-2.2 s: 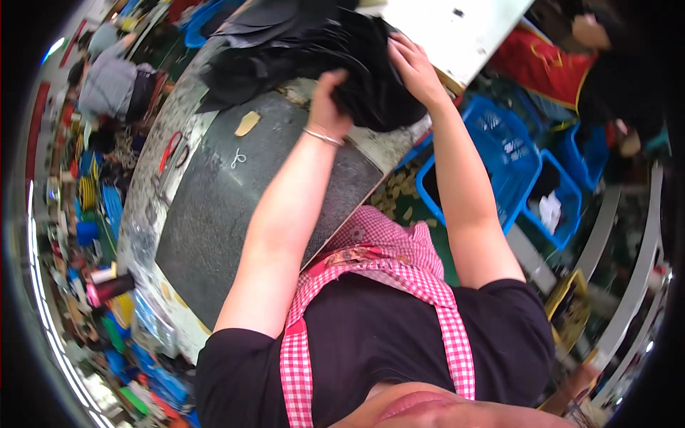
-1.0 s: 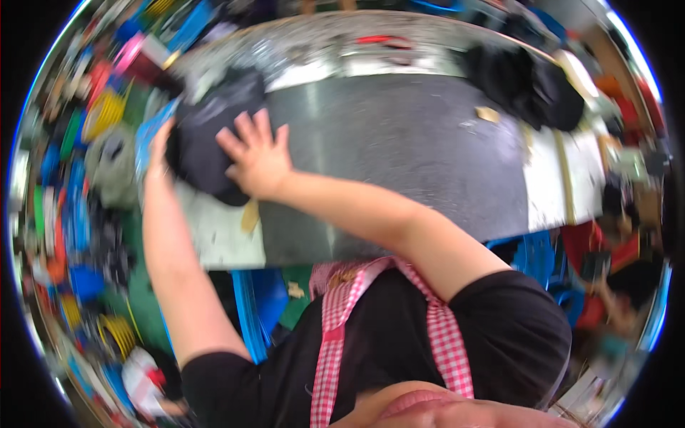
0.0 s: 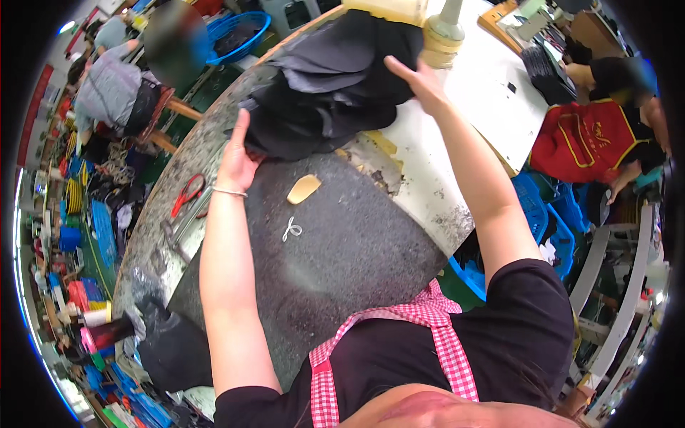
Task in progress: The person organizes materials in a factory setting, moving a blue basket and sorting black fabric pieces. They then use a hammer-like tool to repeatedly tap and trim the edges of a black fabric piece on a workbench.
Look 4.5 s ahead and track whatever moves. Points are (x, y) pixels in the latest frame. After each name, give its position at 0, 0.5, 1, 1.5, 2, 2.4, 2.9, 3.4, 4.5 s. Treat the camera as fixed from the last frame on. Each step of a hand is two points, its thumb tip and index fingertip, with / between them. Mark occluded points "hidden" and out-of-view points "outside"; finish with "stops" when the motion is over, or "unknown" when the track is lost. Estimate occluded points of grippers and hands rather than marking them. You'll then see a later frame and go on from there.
large stack of black fabric pieces: (326, 86) (314, 89) (299, 91) (210, 311) (203, 333) (177, 310) stops
tan oval scrap: (303, 189) (303, 189) (303, 189) (303, 189) (303, 189) (376, 235) (438, 273) hidden hidden
white string loop: (291, 229) (291, 229) (291, 229) (291, 229) (291, 229) (320, 234) hidden hidden hidden
small tan scrap: hidden hidden hidden (259, 311) (248, 333) (243, 330) (243, 330) hidden hidden
glue bottle with yellowish container: (428, 27) (428, 27) (428, 27) (428, 27) (428, 27) (428, 27) (428, 27) (428, 27) (393, 30)
left hand: (246, 115)/(263, 120) (229, 91)/(262, 79) (208, 119)/(239, 87) (161, 324)/(161, 293) (234, 345)/(194, 325) (251, 332)/(216, 312) (275, 272)/(258, 220) (305, 130)/(283, 112) (375, 68)/(357, 58)
right hand: (390, 59)/(406, 51) (344, 75)/(360, 48) (348, 99)/(347, 54) (247, 356)/(240, 309) (263, 352)/(243, 315) (322, 217)/(312, 211) (435, 307)/(435, 298) (472, 272)/(474, 255) (402, 86)/(431, 39)

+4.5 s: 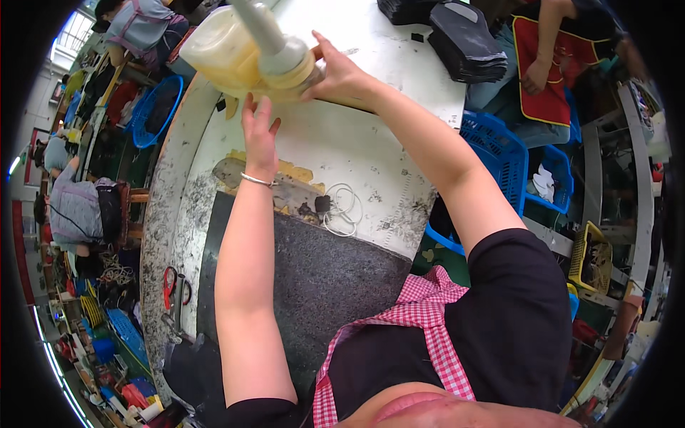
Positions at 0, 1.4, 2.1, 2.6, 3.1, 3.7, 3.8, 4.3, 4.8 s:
large stack of black fabric pieces: (195, 372) (195, 372) (195, 372) (195, 372) (195, 372) (239, 385) (239, 388) (229, 398) (233, 398)
glue bottle with yellowish container: (257, 56) (216, 164) (205, 185) stops
left hand: (263, 101)/(251, 95) (244, 203)/(195, 173) (335, 253)/(228, 211) (295, 397)/(205, 408) (230, 411)/(192, 415) (216, 398)/(207, 374) (205, 394)/(199, 374) (274, 407)/(239, 410) (277, 399)/(243, 404)
right hand: (303, 100)/(313, 35) (284, 190)/(262, 146) (342, 266)/(326, 204) (287, 336)/(257, 314) (247, 415)/(213, 404) (271, 404)/(239, 399) (270, 402)/(239, 398) (273, 412)/(235, 401) (269, 412)/(231, 402)

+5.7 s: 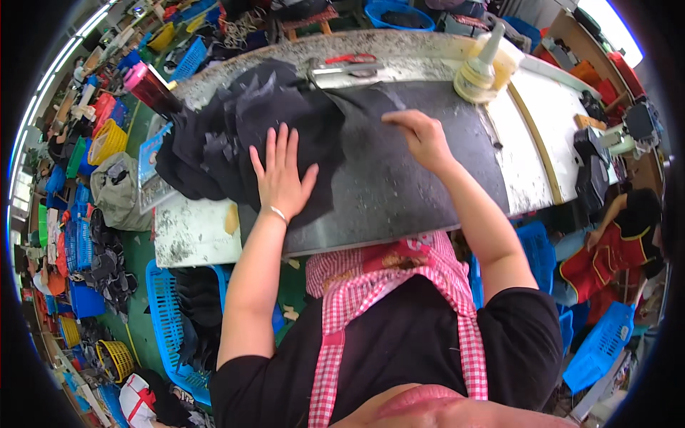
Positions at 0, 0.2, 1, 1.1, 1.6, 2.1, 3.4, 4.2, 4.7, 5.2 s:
metal hammer: (334, 71) (334, 71) (325, 77) (327, 64) (480, 143) (446, 167) (446, 152) (423, 168) (402, 177) (396, 184)
black fabric piece: (369, 131) (392, 200) (421, 189) (430, 193) (426, 202) (422, 219) (424, 208) (412, 217) (403, 223) (402, 225)
left hand: (312, 168)/(295, 132) (300, 167)/(302, 135) (399, 202)/(407, 169) (410, 203)/(416, 166) (410, 174)/(404, 157) (409, 182)/(410, 163) (406, 184)/(412, 175) (386, 190)/(388, 186) (372, 194)/(373, 191) (362, 197)/(366, 190)
right hand: (402, 129)/(388, 119) (443, 198)/(424, 194) (328, 77)/(327, 70) (329, 64)/(333, 59) (468, 153)/(468, 155) (434, 179)/(437, 171) (434, 168)/(438, 161) (411, 186)/(415, 176) (393, 193)/(397, 175) (390, 198)/(395, 187)

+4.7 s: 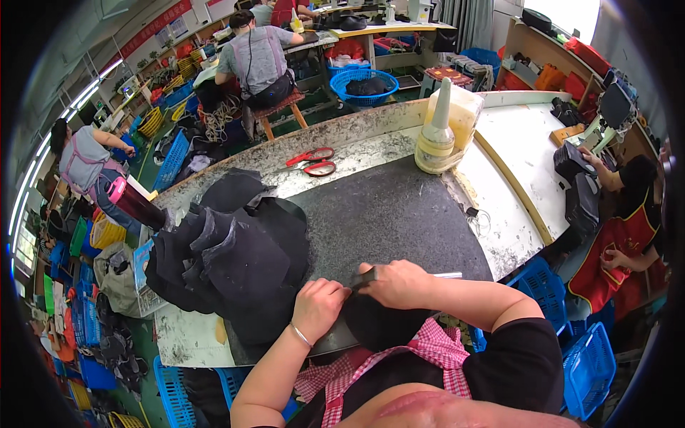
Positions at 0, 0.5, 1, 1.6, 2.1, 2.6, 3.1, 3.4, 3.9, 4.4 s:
metal hammer: (369, 278) (366, 287) (361, 273) (381, 311) (431, 246) (391, 296) (406, 245) (414, 213) (432, 278) (432, 267)
black fabric piece: (380, 319) (378, 323) (379, 325) (377, 359) stops
black fabric piece: hidden hidden hidden hidden hidden (357, 229) (349, 295) (403, 333) stops
small bunch of black fabric pieces: hidden hidden hidden hidden (339, 289) (340, 272) stops
left hand: (345, 296)/(346, 293) (336, 301)/(338, 294) (346, 319)/(340, 315) (360, 377)/(369, 361) (318, 271)/(317, 261) (322, 188)/(318, 182) (309, 197)/(323, 191) (397, 294)/(395, 286) (393, 299)/(391, 283) (385, 299)/(394, 288)
right hand: (364, 294)/(367, 274) (362, 299)/(367, 286) (352, 292)/(355, 279) (373, 328)/(375, 317) (415, 263)/(419, 256) (375, 299)/(380, 289) (343, 231)/(338, 222) (395, 235)/(395, 222) (415, 292)/(423, 280) (415, 283)/(419, 274)

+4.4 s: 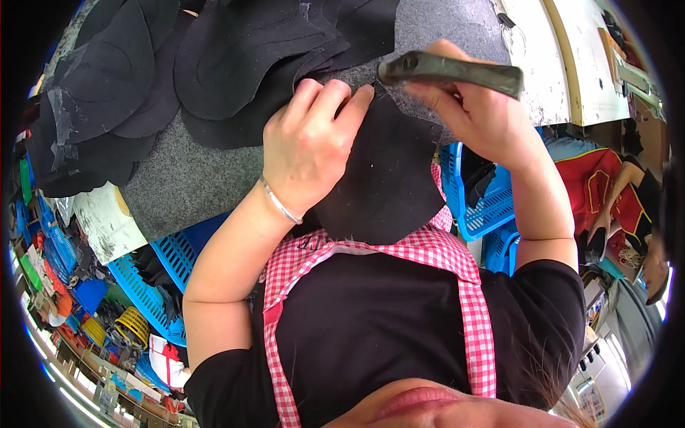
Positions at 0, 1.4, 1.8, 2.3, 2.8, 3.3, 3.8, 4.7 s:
metal hammer: (449, 72) (368, 105) (327, 136) (489, 175) (473, 193) (481, 188) (547, 143) outside
black fabric piece: (383, 174) (354, 194) (347, 209) (359, 158) (350, 156) (371, 170) (367, 224) hidden
blue plastic basket: (482, 193) (482, 193) (482, 193) (482, 193) (498, 165) (501, 166) (496, 198) (496, 198)
left hand: (347, 109)/(365, 92) (280, 148)/(285, 132) (288, 187)/(290, 176) (303, 171)/(359, 147) (285, 159)/(355, 138) (301, 192)/(361, 170) (303, 212)/(328, 175) (326, 181)/(370, 135)
right hand: (410, 91)/(421, 77) (333, 134)/(350, 111) (303, 152)/(309, 119) (471, 169)/(476, 161) (469, 182)/(468, 187) (473, 175)/(469, 181) (524, 136)/(522, 128) (402, 11)/outside

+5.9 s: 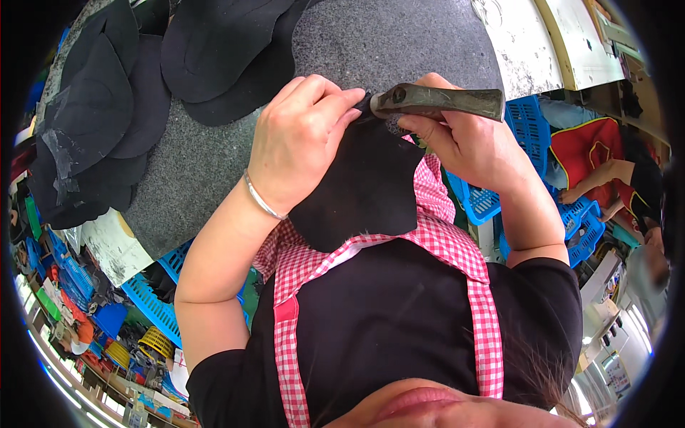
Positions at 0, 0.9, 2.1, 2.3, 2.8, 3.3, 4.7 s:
metal hammer: (437, 102) (430, 83) (364, 117) (348, 118) (305, 111) (383, 50) (424, 92)
black fabric piece: (359, 184) (352, 182) (315, 200) (311, 205) (340, 216) (333, 223) hidden
black fabric piece: hidden hidden hidden hidden hidden (227, 15) (354, 177)
left hand: (350, 115)/(356, 95) (335, 115)/(345, 106) (274, 137)/(284, 123) (265, 142)/(275, 126) (310, 209)/(336, 186) (260, 139)/(276, 76) (324, 121)/(333, 80)
right hand: (402, 124)/(409, 109) (395, 107)/(400, 92) (339, 137)/(349, 119) (327, 135)/(331, 115) (293, 138)/(293, 124) (339, 86)/(344, 68) (386, 114)/(391, 94)

